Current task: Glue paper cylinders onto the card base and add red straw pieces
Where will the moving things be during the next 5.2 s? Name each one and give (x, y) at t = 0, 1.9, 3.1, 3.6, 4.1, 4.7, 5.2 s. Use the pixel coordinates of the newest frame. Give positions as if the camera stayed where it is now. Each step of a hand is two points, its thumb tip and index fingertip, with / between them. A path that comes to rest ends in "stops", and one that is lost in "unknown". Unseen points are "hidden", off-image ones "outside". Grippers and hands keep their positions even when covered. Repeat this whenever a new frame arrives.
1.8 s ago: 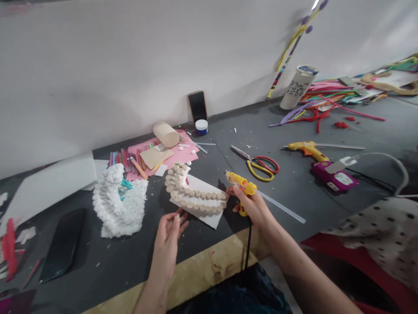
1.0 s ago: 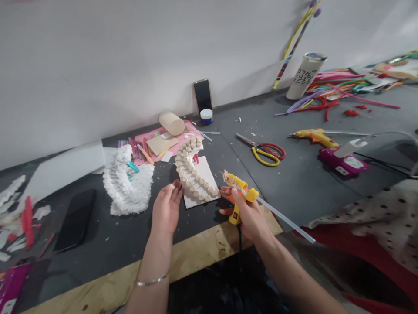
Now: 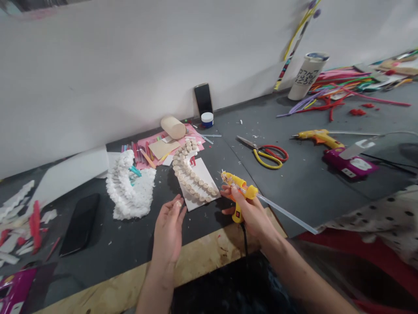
yellow hot glue gun with black cord: (239, 187) (237, 186) (232, 186) (235, 184) (240, 163) (222, 168) (255, 150)
card base with beige paper-cylinder staircase: (196, 179) (196, 179) (191, 180) (190, 176) (171, 173) (174, 173) (177, 177)
right hand: (232, 186)/(224, 189) (230, 188)/(223, 187) (224, 187)/(217, 187) (228, 185)/(220, 185) (234, 162)/(226, 169) (211, 176)/(209, 175) (236, 156)/(241, 156)

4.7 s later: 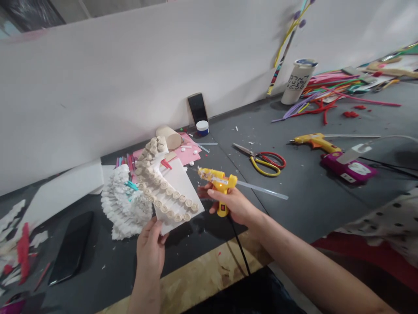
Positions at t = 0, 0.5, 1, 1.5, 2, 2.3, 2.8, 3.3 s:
yellow hot glue gun with black cord: (219, 181) (252, 161) (239, 165) (233, 171) (233, 172) stops
card base with beige paper-cylinder staircase: (170, 188) (174, 192) (184, 195) (186, 198) (188, 201) stops
left hand: (162, 220)/(164, 217) (162, 221)/(165, 223) (172, 221)/(173, 229) (169, 224)/(172, 234) (175, 230)/(174, 237) (156, 237)/(158, 228) (174, 239)/(178, 233) (185, 240)/(188, 235)
right hand: (208, 191)/(207, 189) (233, 168)/(239, 167) (227, 171)/(224, 172) (223, 177)/(220, 181) (222, 177)/(221, 181) (221, 178)/(222, 181) (224, 178)/(226, 178) (223, 180)/(226, 179)

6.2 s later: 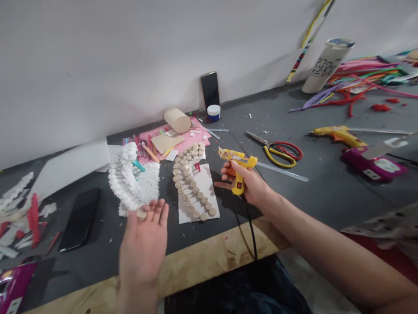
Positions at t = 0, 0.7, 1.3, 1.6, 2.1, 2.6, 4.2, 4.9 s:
yellow hot glue gun with black cord: (239, 161) (243, 160) (219, 253) (221, 250) (220, 252) (224, 253) hidden (251, 212)
small beige paper cylinder: (141, 214) (167, 213) (175, 222) (176, 222) (179, 224) (181, 225) (181, 226) (192, 213)
left hand: (132, 211)/(150, 208) (164, 208)/(169, 207) (169, 218)/(180, 219) (174, 224)/(176, 216) (178, 228)/(179, 220) (180, 230)/(181, 222) (180, 230)/(181, 221) (192, 217)/(190, 212)
right hand: (229, 161)/(227, 167) (232, 165)/(229, 168) (205, 269)/(212, 266) (205, 262)/(214, 261) (204, 261)/(217, 262) (207, 262)/(220, 266) unknown

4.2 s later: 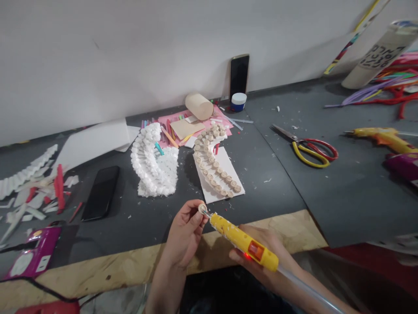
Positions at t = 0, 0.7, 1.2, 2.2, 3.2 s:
yellow hot glue gun with black cord: hidden (282, 203) (283, 197) (284, 196) (277, 195)
small beige paper cylinder: (202, 208) (212, 198) (219, 194) (218, 195) (215, 196)
left hand: (203, 212)/(202, 205) (211, 202)/(210, 197) (216, 199)/(219, 200) (218, 200)/(220, 197) (215, 195)/(211, 193)

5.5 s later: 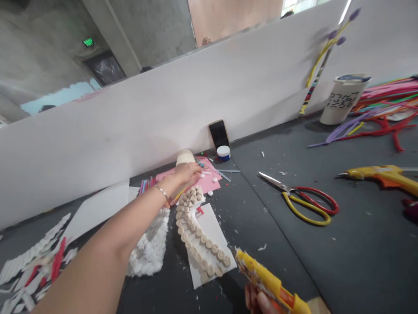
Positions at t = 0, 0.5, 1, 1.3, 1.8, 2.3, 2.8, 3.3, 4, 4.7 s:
yellow hot glue gun with black cord: hidden hidden (276, 295) (274, 297) (271, 292) (251, 247) (239, 221) (241, 219) (241, 230) (241, 230)
card base with beige paper-cylinder staircase: (204, 240) (204, 240) (204, 240) (204, 240) (204, 240) (204, 240) (204, 240) (204, 240) (204, 238) (184, 224)

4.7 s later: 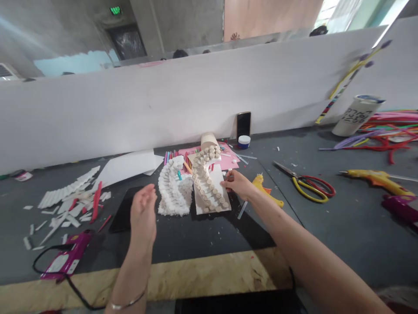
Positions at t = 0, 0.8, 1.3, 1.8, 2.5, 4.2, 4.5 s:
card base with beige paper-cylinder staircase: (209, 183) (206, 186) (204, 187) stops
white fluffy staircase model: (175, 188) (176, 187) (170, 189) (169, 189) (165, 179) stops
left hand: (156, 192)/(155, 186) (163, 197)/(164, 198) (159, 197)/(157, 197) (157, 199)/(156, 198) (180, 178)/(181, 170) (197, 170)/(200, 156) (198, 170)/(200, 157)
right hand: (220, 183)/(227, 177) (218, 188)/(218, 180) (213, 184)/(213, 181) (214, 186)/(211, 181) (206, 174)/(204, 171) (203, 168)/(202, 168) (204, 169)/(202, 170)

